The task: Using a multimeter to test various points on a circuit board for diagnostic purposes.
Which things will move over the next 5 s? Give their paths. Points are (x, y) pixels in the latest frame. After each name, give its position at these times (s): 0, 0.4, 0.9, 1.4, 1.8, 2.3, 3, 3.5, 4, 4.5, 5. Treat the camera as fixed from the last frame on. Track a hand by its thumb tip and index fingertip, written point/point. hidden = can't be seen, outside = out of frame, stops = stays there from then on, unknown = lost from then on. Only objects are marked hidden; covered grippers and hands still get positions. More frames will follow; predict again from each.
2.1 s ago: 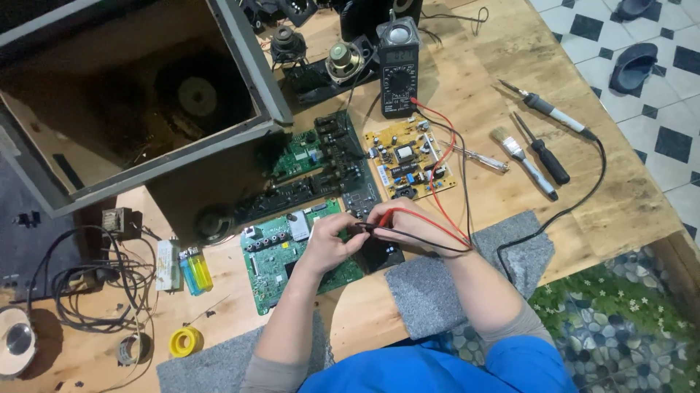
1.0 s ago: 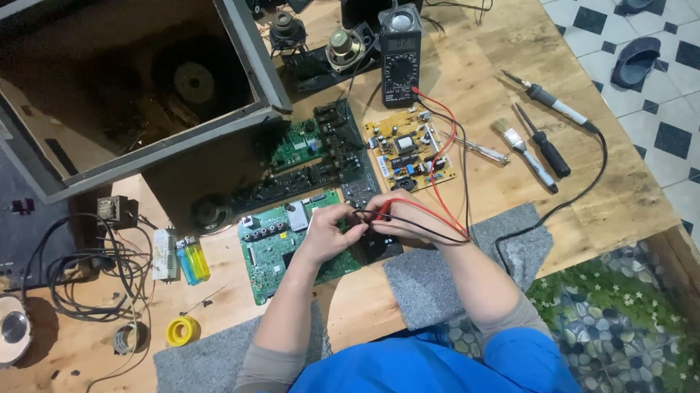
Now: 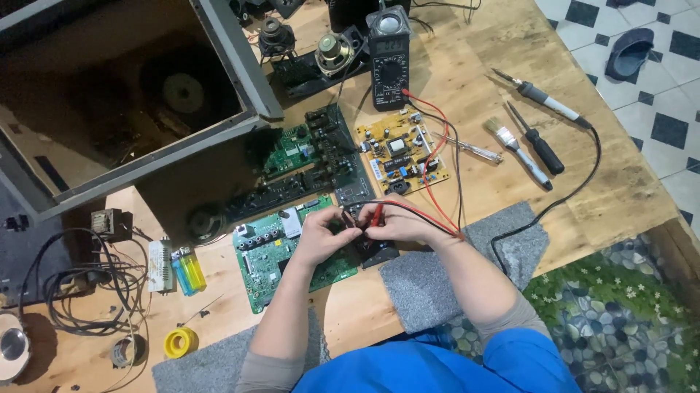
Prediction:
red multimeter probe: (376, 216) (374, 218) (377, 225) (385, 216) (394, 153) (387, 116) (394, 124) (388, 126) stops
black multimeter probe: (348, 214) (350, 217) (350, 215) (345, 222) (339, 185) (352, 128) (355, 127) (358, 139) stops
left hand: (359, 231)/(353, 226) (359, 234)/(353, 227) (354, 233)/(357, 218) (354, 227)/(354, 221) (344, 188)/(346, 174) (352, 128)/(352, 117) (360, 122)/(357, 119) (367, 134)/(363, 130) stops
right hand: (369, 232)/(363, 226) (366, 234)/(360, 229) (367, 239)/(369, 234) (368, 232)/(375, 235) (403, 133)/(390, 148) (394, 115)/(394, 107) (386, 122)/(386, 118) (386, 127)/(385, 123) stops

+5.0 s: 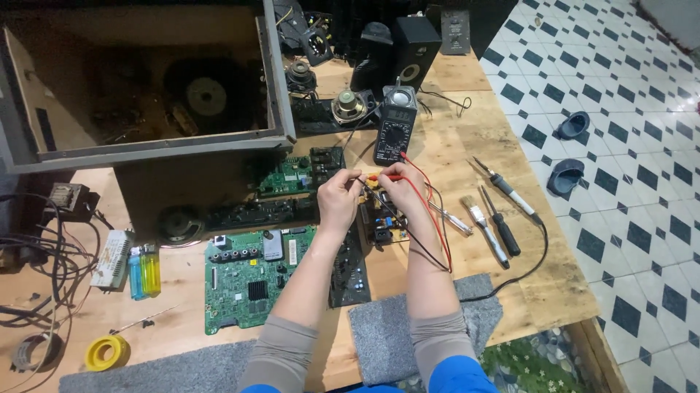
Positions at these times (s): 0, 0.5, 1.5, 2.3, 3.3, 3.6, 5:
black multimeter probe: (357, 179) (355, 178) (357, 188) (357, 186) (361, 186) (361, 186) (365, 190)
left hand: (366, 176)/(363, 172) (361, 177)/(360, 174) (366, 187)/(366, 180) (362, 185)/(363, 177) (368, 185)/(367, 180) (369, 185)/(368, 179) (373, 190)/(372, 184)

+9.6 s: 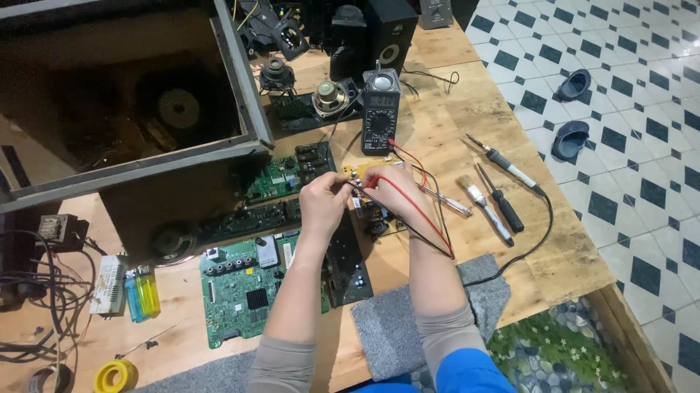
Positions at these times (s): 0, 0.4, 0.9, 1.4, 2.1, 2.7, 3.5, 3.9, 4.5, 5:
red multimeter probe: (373, 182) (376, 181) (376, 185) (391, 189) (385, 190) (377, 196) (364, 199) (371, 197) (378, 184) (376, 183)
black multimeter probe: (350, 183) (350, 183) (354, 185) (370, 191) (369, 193) (361, 189) (349, 189) stops
left hand: (350, 183)/(349, 177) (351, 185)/(350, 179) (354, 187)/(354, 180) (369, 194)/(370, 188) (371, 197)/(371, 190) (362, 193)/(361, 185) (353, 193)/(352, 187) stops
right hand: (365, 191)/(367, 190) (366, 191)/(366, 189) (368, 197)/(369, 194) (381, 202)/(388, 199) (376, 203)/(384, 201) (372, 209)/(371, 201) (366, 208)/(365, 203) (366, 208)/(369, 202) (362, 200)/(367, 191) (360, 202)/(366, 198)

